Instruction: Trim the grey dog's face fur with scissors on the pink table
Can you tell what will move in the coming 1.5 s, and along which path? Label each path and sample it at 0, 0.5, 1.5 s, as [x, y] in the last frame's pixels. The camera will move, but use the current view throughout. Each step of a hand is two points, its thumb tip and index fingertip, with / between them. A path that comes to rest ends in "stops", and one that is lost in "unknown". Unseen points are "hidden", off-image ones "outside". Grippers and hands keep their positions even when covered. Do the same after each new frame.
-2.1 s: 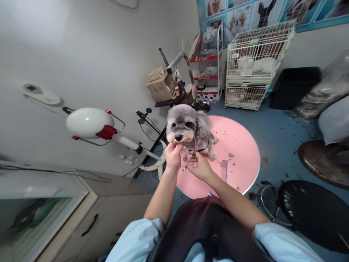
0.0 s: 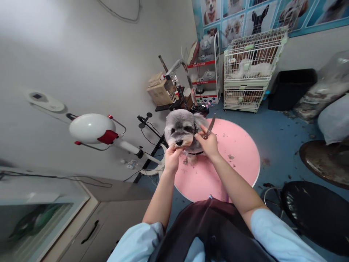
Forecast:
curved steel grooming scissors: [209, 130] [201, 118] hidden
small grey dog: [187, 132] [188, 134] [189, 140]
left hand: [184, 147]/[183, 146] [183, 148]/[182, 150] [186, 126]/[187, 129]
right hand: [197, 134]/[197, 131] [195, 119]/[205, 126] [192, 132]/[195, 134]

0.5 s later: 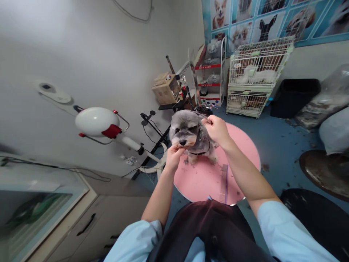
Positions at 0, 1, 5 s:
curved steel grooming scissors: [206, 119] hidden [187, 162]
left hand: [186, 146]/[185, 148] [191, 125]/[192, 128] unknown
right hand: [200, 119]/[209, 126] [196, 132]/[199, 134] [192, 161]/[190, 160]

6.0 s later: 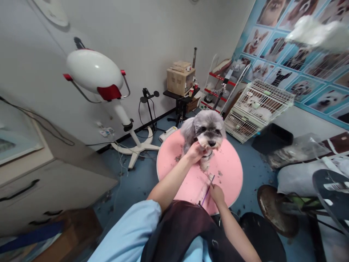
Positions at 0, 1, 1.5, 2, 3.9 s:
curved steel grooming scissors: [209, 186] [219, 153] [220, 153] [222, 154] [228, 191]
left hand: [209, 145]/[202, 146] [194, 133]/[193, 139] [192, 133]/[189, 140] [193, 124]/[194, 129] [215, 145]/[211, 150]
right hand: [207, 180]/[211, 186] [206, 149]/[209, 153] [206, 151]/[208, 154] [208, 149]/[209, 154] [211, 200]/[212, 197]

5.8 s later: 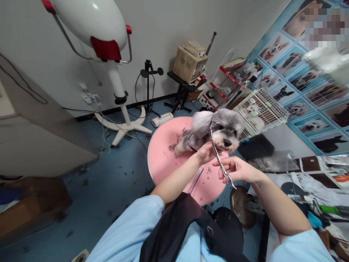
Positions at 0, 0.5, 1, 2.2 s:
curved steel grooming scissors: [218, 156] [219, 185] [213, 171] [218, 154]
left hand: [222, 142]/[219, 145] [209, 136]/[203, 136] [211, 139]/[204, 140] [204, 137]/[199, 139]
right hand: [223, 181]/[212, 167] [227, 206]/[215, 194] [219, 184]/[213, 181] [221, 170]/[212, 159]

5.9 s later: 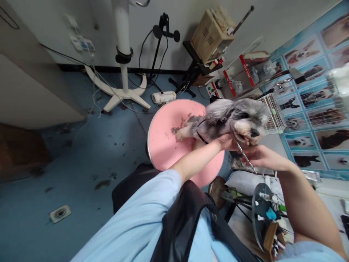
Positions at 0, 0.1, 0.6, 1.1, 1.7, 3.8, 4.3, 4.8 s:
curved steel grooming scissors: hidden [239, 150] [240, 167] [250, 161] [248, 160] hidden [203, 124] [199, 126]
small grey dog: [224, 122] [223, 122] [224, 124] [225, 124] [224, 125] [238, 137] [240, 139] [234, 135]
left hand: [241, 134]/[245, 138] [237, 137]/[238, 141] [247, 143]/[245, 150] [251, 141]/[248, 148] [247, 141]/[243, 149] [236, 134]/[228, 136] [237, 137]/[228, 138] [229, 135]/[220, 136]

